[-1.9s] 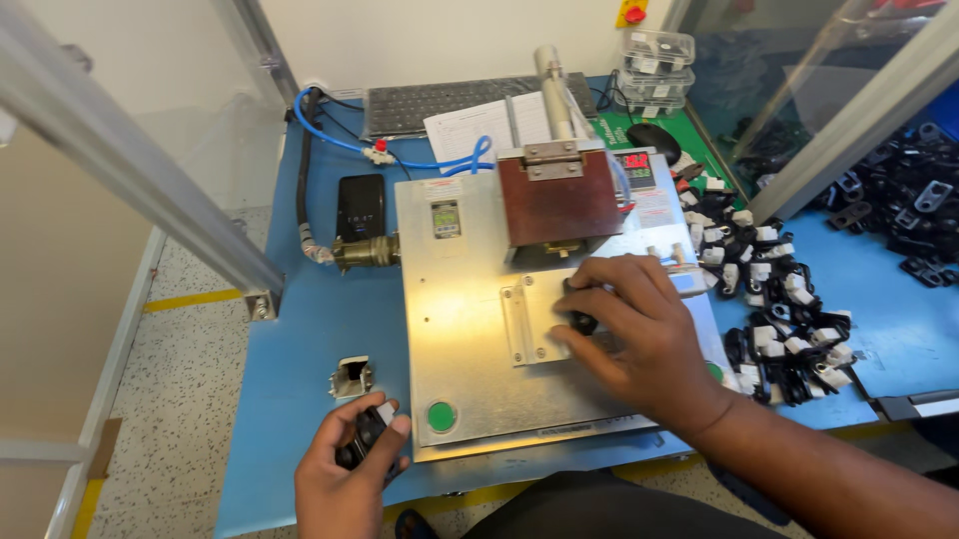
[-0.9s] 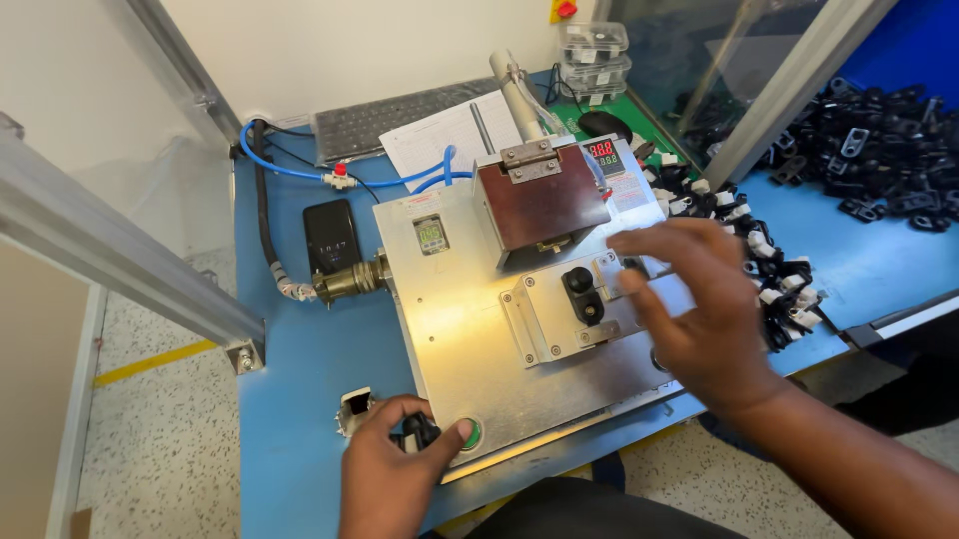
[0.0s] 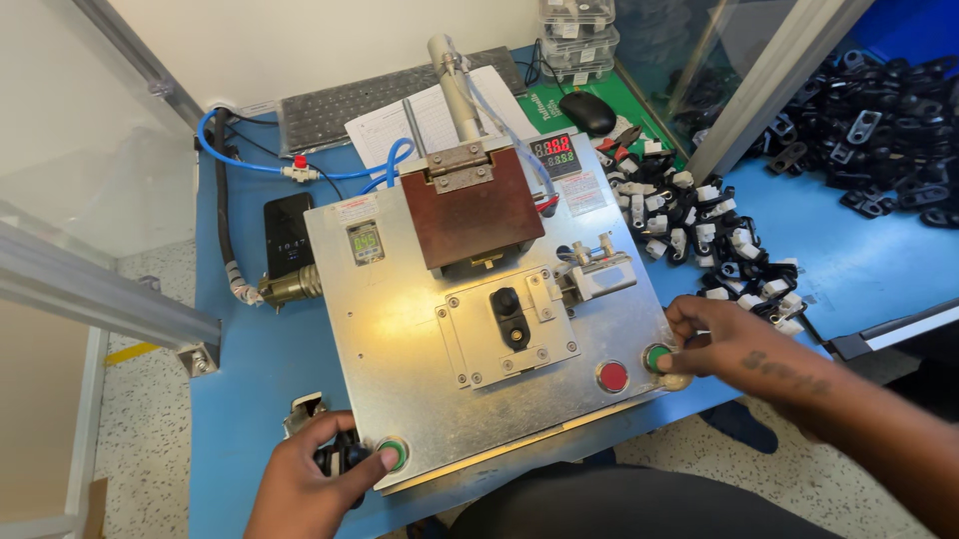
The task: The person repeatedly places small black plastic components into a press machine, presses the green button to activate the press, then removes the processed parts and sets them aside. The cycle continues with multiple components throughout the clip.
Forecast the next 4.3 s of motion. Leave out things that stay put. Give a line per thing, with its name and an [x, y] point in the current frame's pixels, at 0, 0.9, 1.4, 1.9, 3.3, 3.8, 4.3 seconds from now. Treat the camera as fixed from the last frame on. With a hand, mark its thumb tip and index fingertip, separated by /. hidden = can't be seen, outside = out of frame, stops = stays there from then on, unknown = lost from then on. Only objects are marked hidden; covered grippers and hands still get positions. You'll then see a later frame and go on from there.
handful of black plastic parts: [339, 454] [333, 448] [335, 463] [524, 337] [328, 469] [249, 534] hidden
black plastic clip with white end: [509, 317] [509, 317] [509, 317] [516, 314] [343, 446] hidden hidden
black plastic clip with white end: hidden hidden hidden [686, 256] [510, 325] [510, 325] [519, 311]
left hand: [400, 445]/[376, 442] [385, 454]/[374, 438] [394, 450]/[360, 443] [570, 332]/[535, 296] [392, 462]/[375, 448] [318, 498]/[291, 491] outside
right hand: [651, 367]/[665, 358] [639, 367]/[639, 350] [725, 310]/[708, 302] [730, 264]/[709, 238] [657, 369]/[661, 362] [622, 347]/[625, 303] [495, 365]/[487, 356]

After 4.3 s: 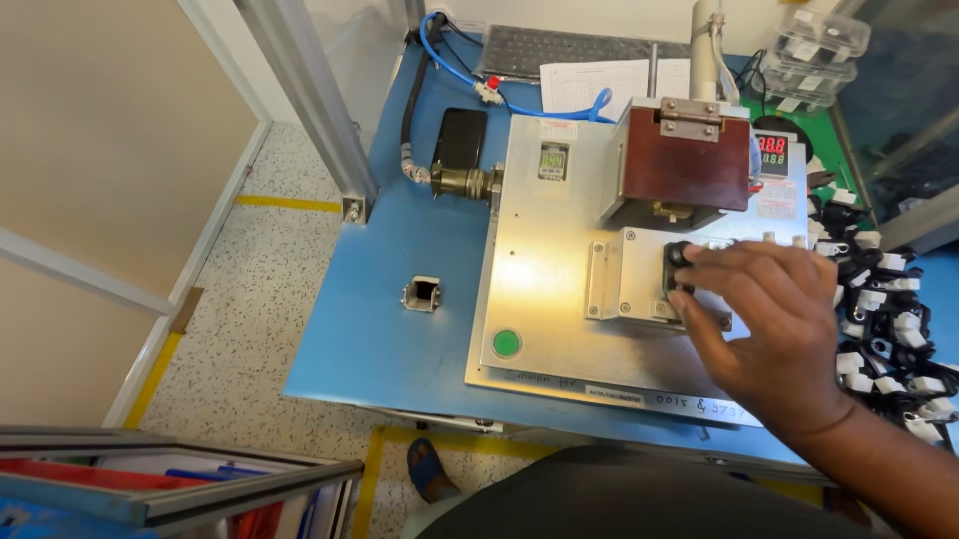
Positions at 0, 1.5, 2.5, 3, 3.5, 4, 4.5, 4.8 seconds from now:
black plastic clip with white end: [677, 273] [654, 279] [651, 273] [597, 228] [436, 333] [429, 339] [422, 348] [440, 354]
black plastic clip with white end: hidden hidden [841, 336] [689, 276] [651, 272] stops
left hand: [280, 369]/[244, 355] [510, 345]/[499, 336] [735, 295]/[722, 244] [661, 220]/[644, 200] [476, 328]/[474, 316] [500, 346]/[491, 330] [502, 352]/[488, 337] [520, 364]/[503, 334]
right hand: [676, 292]/[682, 277] [793, 385]/[790, 381] [862, 352]/[837, 326] [698, 257]/[703, 241] [636, 255]/[648, 230] [782, 379]/[773, 374] [786, 383]/[777, 367] [701, 291]/[719, 247]

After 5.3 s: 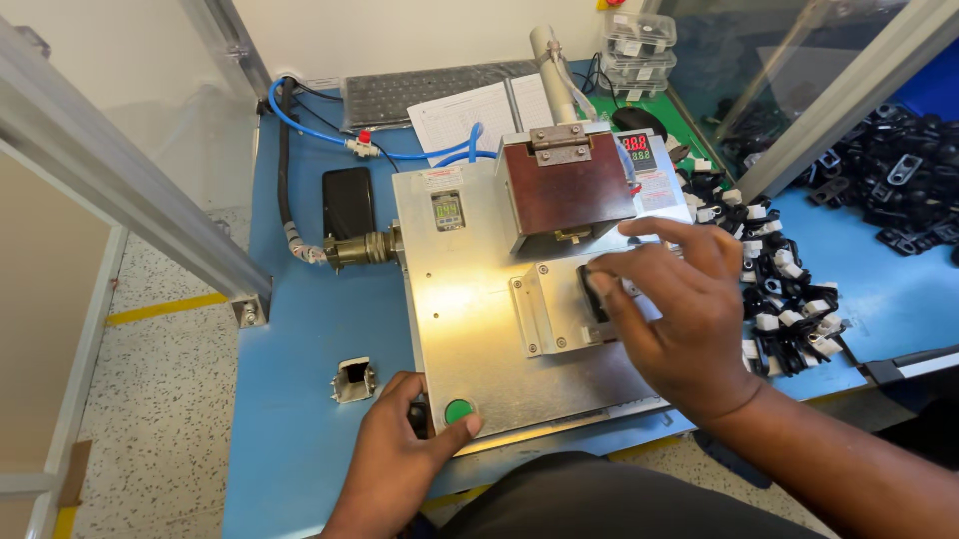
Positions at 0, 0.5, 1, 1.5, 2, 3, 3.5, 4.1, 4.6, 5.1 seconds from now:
black plastic clip with white end: [418, 416] [418, 415] [404, 405] [407, 412] [401, 400] [395, 412] [542, 303] [399, 276] [388, 422] [371, 422]
black plastic clip with white end: [596, 293] [594, 291] [587, 292] [587, 292] [587, 292] [587, 292] [593, 285] [434, 274] [402, 412] [394, 412]
black plastic clip with white end: hidden hidden hidden hidden hidden hidden [751, 272] [596, 289] [577, 292] [574, 297]
left hand: [476, 419]/[455, 383] [472, 425]/[456, 390] [468, 403]/[457, 384] [477, 405]/[458, 388] [467, 403]/[453, 387] [504, 415]/[475, 407] [662, 306]/[640, 268] [463, 267]/[450, 257] [455, 418]/[445, 408] [469, 411]/[440, 399]
right hand: [592, 291]/[598, 287] [593, 286]/[595, 282] [714, 336]/[704, 338] [710, 344]/[711, 343] [714, 344]/[708, 331] [759, 350]/[730, 330] [773, 292]/[751, 272] [594, 292]/[600, 273] [588, 309]/[585, 269] [728, 358]/[721, 346]

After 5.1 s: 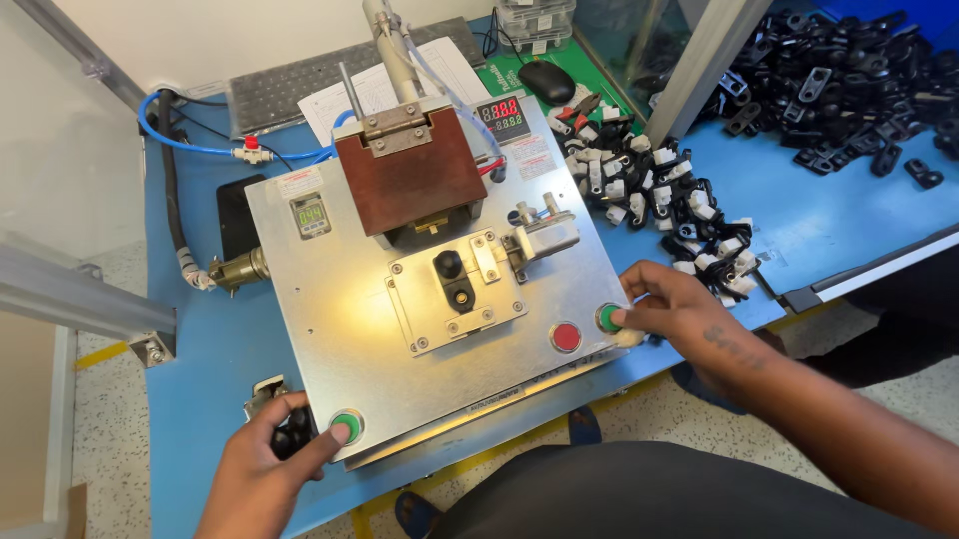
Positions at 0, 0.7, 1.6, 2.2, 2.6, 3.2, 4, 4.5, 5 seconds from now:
black plastic clip with white end: [282, 440] [286, 473] [259, 443] [271, 436] [287, 434] hidden hidden hidden hidden
black plastic clip with white end: [298, 428] [299, 441] [308, 420] [299, 423] [297, 427] [249, 443] [288, 256] [285, 426] [277, 440]
black plastic clip with white end: [454, 281] [453, 276] [427, 281] [442, 280] [442, 280] [442, 280] [300, 250] [300, 418] [300, 426]
black plastic clip with white end: hidden hidden hidden hidden hidden [680, 301] [447, 273] [431, 292] [443, 293]
left hand: [351, 420]/[331, 410] [290, 427]/[306, 409] [316, 441]/[320, 426] [332, 423]/[323, 414] [352, 421]/[338, 421] [322, 408]/[298, 405] [305, 261]/[280, 262] [309, 442]/[288, 408] [335, 443]/[318, 446]
right hand: [615, 319]/[614, 306] [442, 312]/[427, 277] [393, 292]/[375, 287] [580, 312]/[586, 304] [599, 313]/[614, 309] [686, 325]/[667, 280] [417, 289]/[408, 261] [391, 302]/[376, 276] [597, 328]/[607, 332]

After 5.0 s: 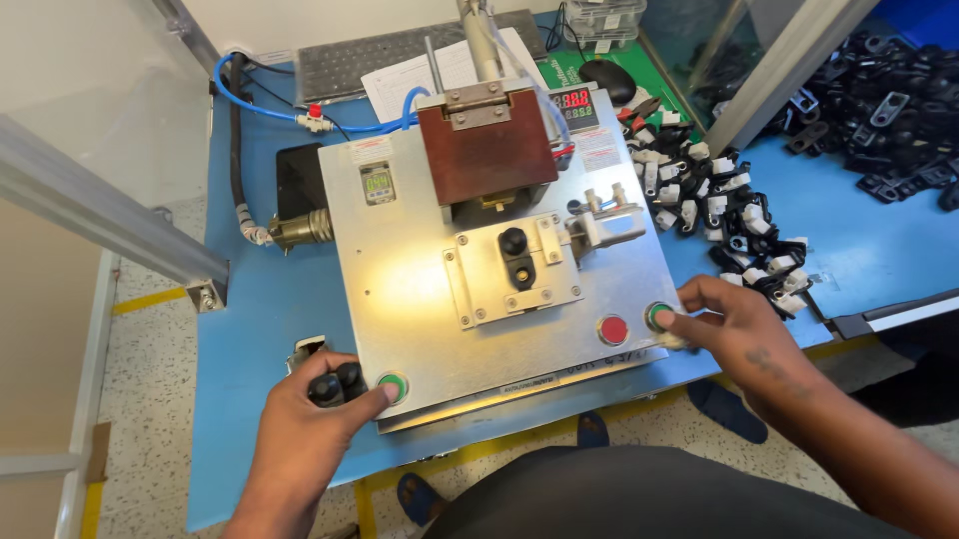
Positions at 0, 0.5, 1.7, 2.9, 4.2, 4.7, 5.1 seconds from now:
black plastic clip with white end: [325, 389] [300, 417] hidden hidden hidden hidden hidden
black plastic clip with white end: [349, 379] [325, 399] hidden hidden hidden hidden hidden
black plastic clip with white end: [517, 259] [517, 259] [504, 257] [502, 253] [493, 260] [505, 246] [247, 335]
black plastic clip with white end: hidden hidden hidden hidden [672, 247] [646, 227] [621, 208]
left hand: [392, 394]/[373, 396] [368, 405]/[346, 403] outside [376, 382]/[371, 375] [530, 266]/[502, 239] [503, 236]/[472, 226] [256, 317]/[245, 321]
right hand: [657, 317]/[663, 324] [648, 283]/[659, 233] [476, 260]/[477, 257] [640, 314]/[650, 304] [705, 241]/[690, 227] [662, 321]/[661, 298] [624, 227]/[622, 218]

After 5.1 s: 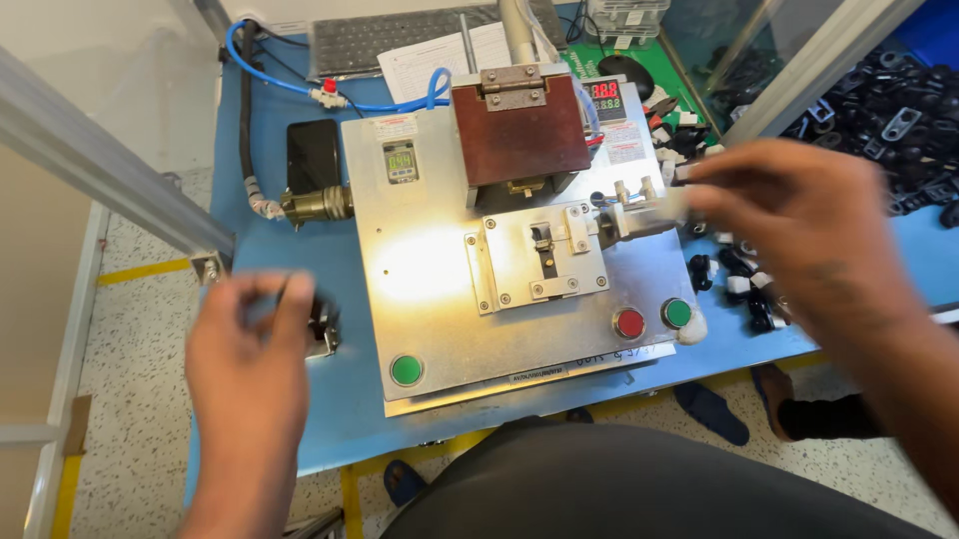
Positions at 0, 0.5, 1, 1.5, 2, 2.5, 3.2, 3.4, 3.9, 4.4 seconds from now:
black plastic clip with white end: [285, 305] [318, 390] [368, 392] [370, 384] [368, 374] [361, 380] [361, 384] [367, 378] [377, 381] [375, 378]
black plastic clip with white end: [677, 202] [560, 253] [666, 352] [556, 244] [545, 248] [556, 253] [549, 254] stops
left hand: [317, 283]/[301, 287] [335, 376]/[339, 368] [408, 375]/[407, 369] [412, 372]/[406, 363] [411, 369]/[409, 359] [427, 375]/[413, 368] [418, 380]/[414, 373] [420, 384]/[411, 368] [418, 394]/[401, 368] [409, 378]/[405, 363]
right hand: [690, 219]/[685, 210] [565, 231]/[566, 210] [653, 337]/[643, 313] [522, 234]/[530, 222] [523, 237]/[536, 219] [563, 253]/[583, 214] [685, 322]/[677, 307] [688, 275]/[693, 234] [532, 270]/[537, 255] [547, 238]/[537, 229]

